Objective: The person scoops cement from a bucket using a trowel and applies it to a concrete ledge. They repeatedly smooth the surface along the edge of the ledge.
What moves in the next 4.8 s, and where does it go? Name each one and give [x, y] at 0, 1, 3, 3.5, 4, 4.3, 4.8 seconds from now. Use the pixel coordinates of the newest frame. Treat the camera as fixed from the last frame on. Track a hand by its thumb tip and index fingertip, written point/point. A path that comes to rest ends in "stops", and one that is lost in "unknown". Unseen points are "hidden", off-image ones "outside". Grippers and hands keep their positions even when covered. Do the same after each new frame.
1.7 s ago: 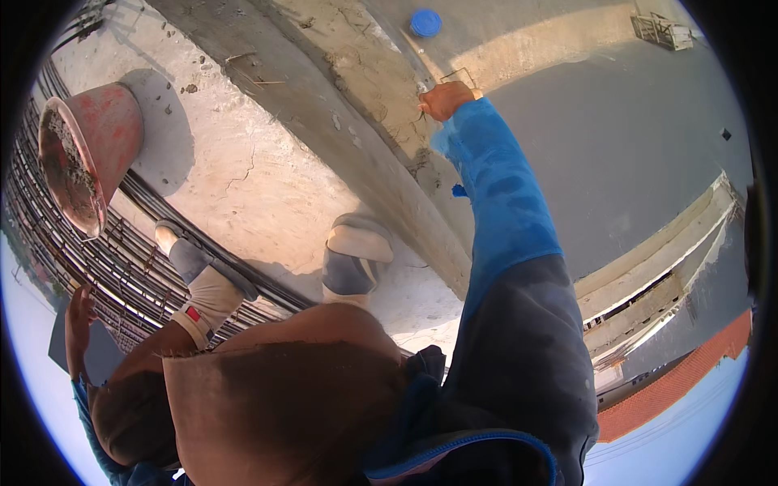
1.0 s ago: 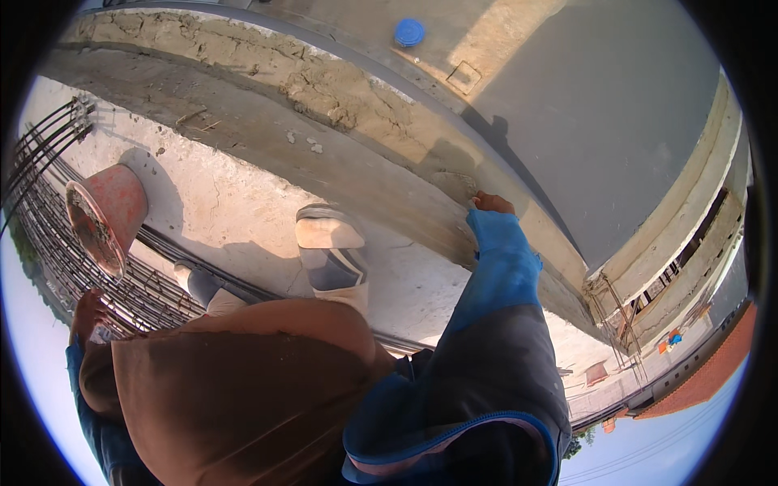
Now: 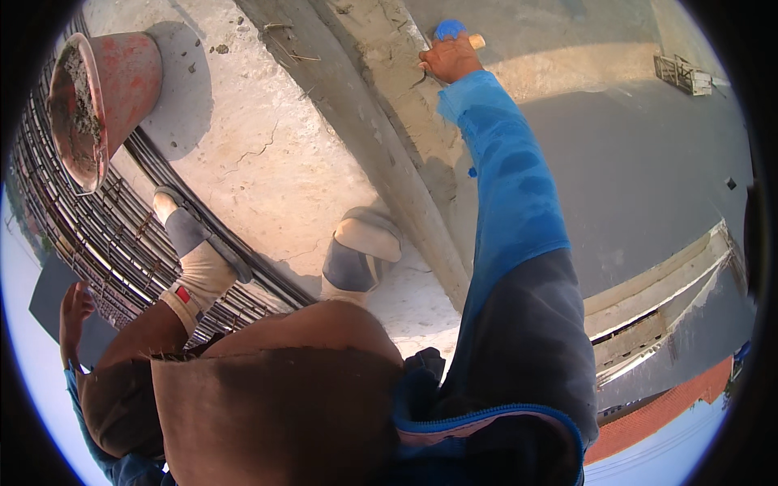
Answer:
metal trowel with wooden handle: [421, 80] [392, 62] [432, 179] [468, 241] [447, 169] [435, 101] [429, 131]
left hand: [76, 286]/[85, 286] [67, 217]/[74, 223] unknown
right hand: [423, 66]/[430, 61] [407, 72]/[415, 78] [442, 201]/[444, 201] [479, 254]/[482, 251] [466, 162]/[468, 155] [432, 85]/[440, 82] [434, 127]/[440, 131]

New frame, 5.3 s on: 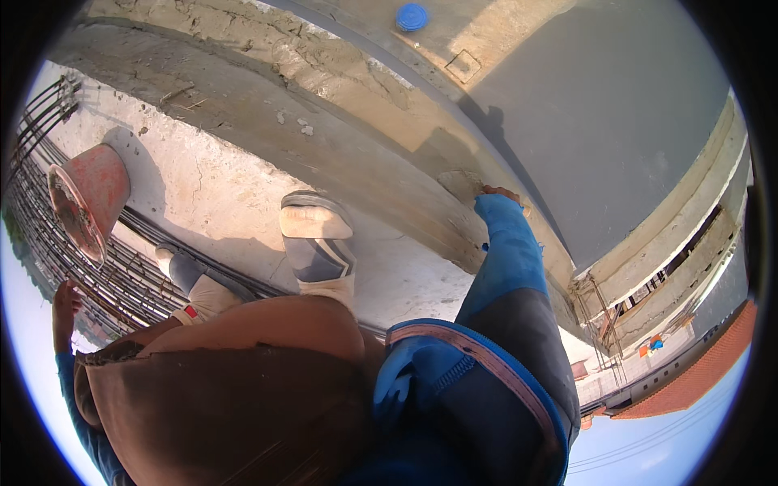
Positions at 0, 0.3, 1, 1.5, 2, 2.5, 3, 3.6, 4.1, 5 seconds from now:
metal trowel with wooden handle: [462, 185] [485, 203] [359, 70] [351, 84] [473, 185] [505, 198] [303, 34] [176, 46] [42, 150] [58, 171]
red cement bucket: [88, 198] [88, 198] [88, 198] [88, 198] [88, 198] [88, 198] [88, 198] [83, 208] [69, 217] [65, 211]
left hand: [76, 288]/[83, 294] [74, 283]/[80, 287] [125, 356]/[132, 358] unknown
right hand: [485, 197]/[486, 193] [505, 212]/[508, 209] [358, 61]/[366, 54] [369, 75]/[387, 72] [492, 192]/[496, 194] [528, 209]/[532, 205] [315, 59]/[324, 40] [231, 74]/[226, 41] [53, 154]/[51, 129] [92, 198]/[84, 180]

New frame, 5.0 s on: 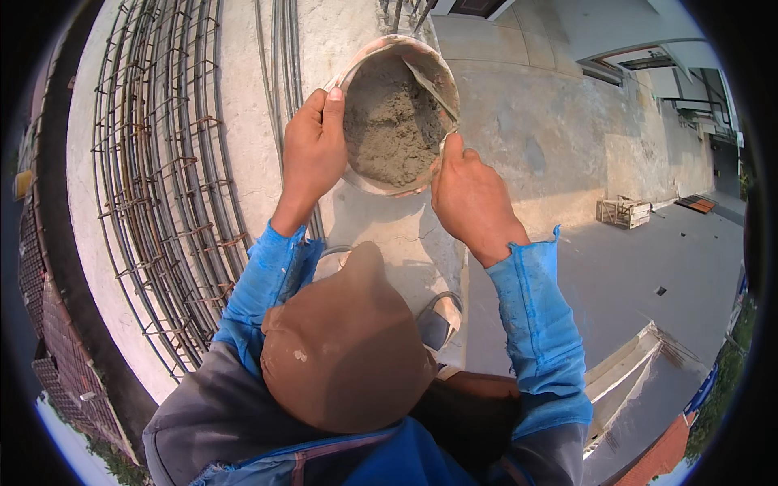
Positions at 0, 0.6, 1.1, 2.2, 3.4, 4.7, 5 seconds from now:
metal trowel with wooden handle: [434, 97] [376, 170] [392, 154] [523, 244] [439, 178] [421, 155] [428, 196]
red cement bucket: [395, 115] [396, 126] [392, 125] [342, 110] stops
left hand: [336, 90]/[339, 120] [321, 106]/[338, 117] [327, 111]/[336, 141] [230, 101]/[241, 107] [221, 226]/[195, 171] [149, 212]/[140, 177] [166, 200]/[160, 165]
right hand: [448, 183]/[457, 165] [414, 227]/[416, 198] [450, 192]/[454, 185] [533, 281]/[521, 282] [451, 196]/[446, 202] [435, 169]/[435, 177] [441, 209]/[442, 215]

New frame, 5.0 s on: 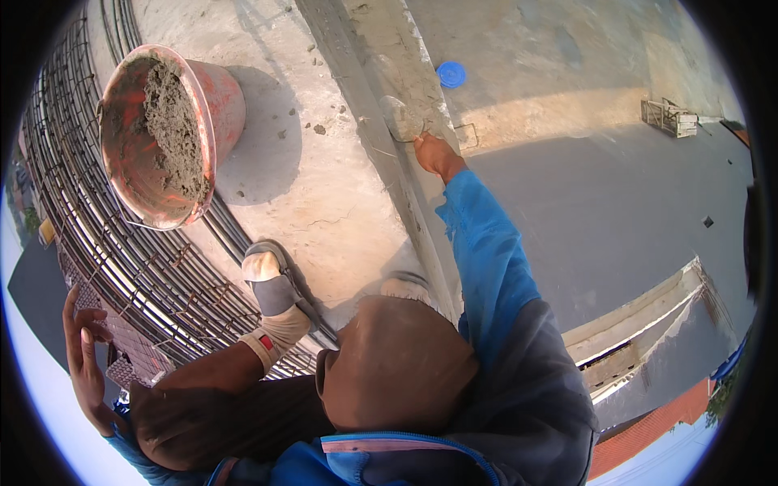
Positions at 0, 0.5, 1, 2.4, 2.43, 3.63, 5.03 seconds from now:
metal trowel with wooden handle: [399, 120] [427, 199] [397, 77] [417, 157] [417, 149] [395, 88] [409, 118]
left hand: [80, 329]/[74, 287] [70, 323]/[64, 273] [68, 312]/[62, 268] [57, 305]/[56, 252] [55, 303]/[55, 250] [68, 319]/[68, 276] [75, 314]/[71, 240]
right hand: [417, 136]/[424, 140] [437, 216]/[442, 218] [410, 96]/[414, 97] [428, 181]/[434, 179] [424, 166]/[430, 165] [412, 89]/[420, 92] [416, 151]/[422, 142]

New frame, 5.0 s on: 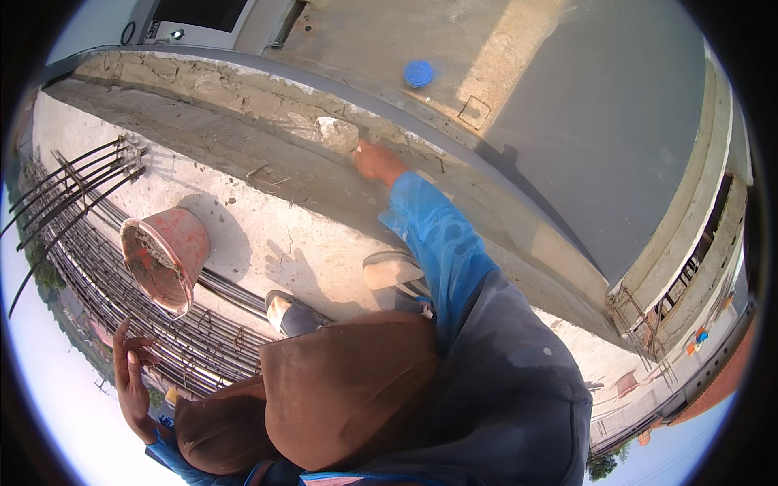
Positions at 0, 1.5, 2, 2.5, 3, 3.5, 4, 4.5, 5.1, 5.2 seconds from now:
metal trowel with wooden handle: [339, 136] [383, 131] [465, 190] [347, 141] [141, 215] [179, 236] [187, 267] [421, 112] [429, 153] [446, 149]
red cement bucket: [164, 258] [164, 258] [164, 258] [164, 258] [175, 239] [165, 243] [172, 239] [174, 250] [160, 258] [170, 252]
left hand: [128, 346]/[126, 316] [131, 345]/[132, 321] [111, 320]/[110, 299] [141, 294]/[159, 273] [150, 290]/[161, 272] [138, 276]/[159, 276] [145, 281]/[159, 268] [159, 292]/[162, 280] [147, 300]/[158, 290] [153, 297]/[165, 286]
right hand: [363, 154]/[369, 144] [397, 148]/[403, 154] [481, 209]/[482, 218] [376, 171]/[377, 156] [192, 199]/[174, 189] [230, 245]/[220, 224] [217, 278]/[230, 269] [456, 157]/[449, 152] [442, 183]/[448, 172] [453, 179]/[459, 169]

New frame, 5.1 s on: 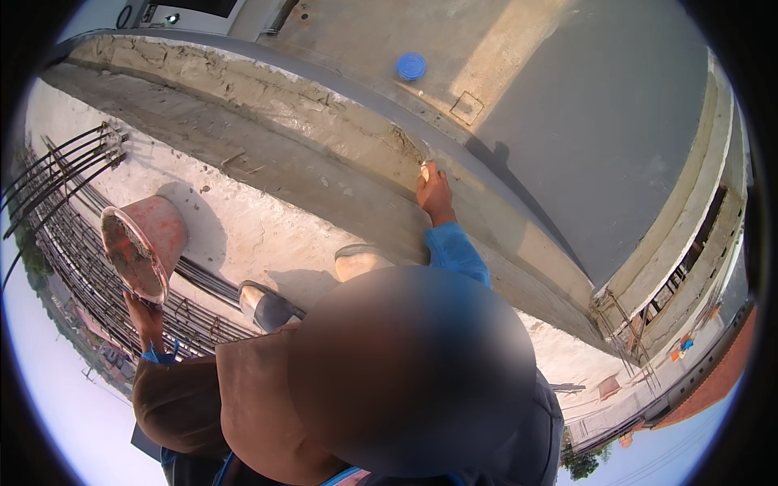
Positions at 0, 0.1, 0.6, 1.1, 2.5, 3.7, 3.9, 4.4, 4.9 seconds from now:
metal trowel with wooden handle: [413, 145] [431, 141] [423, 157] [442, 176] [486, 197] [451, 167] [377, 128] [440, 172] [501, 207]
red cement bucket: [142, 247] [152, 241] [144, 240] [143, 245] [146, 235] [145, 233] [148, 230] [141, 241] [131, 250]
left hand: [129, 288]/[141, 278] [136, 285]/[147, 274] [132, 285]/[141, 278] [135, 287]/[144, 280] [140, 280]/[143, 278] [143, 283]/[138, 278] [147, 281]/[141, 275] [146, 285]/[140, 280] [138, 286]/[135, 281]
right hand: [426, 176]/[432, 164] [437, 172]/[444, 161] [422, 181]/[426, 185] [449, 193]/[446, 203] [488, 204]/[478, 211] [444, 175]/[436, 181] [370, 140]/[366, 151] [451, 197]/[454, 201] [497, 221]/[489, 222]

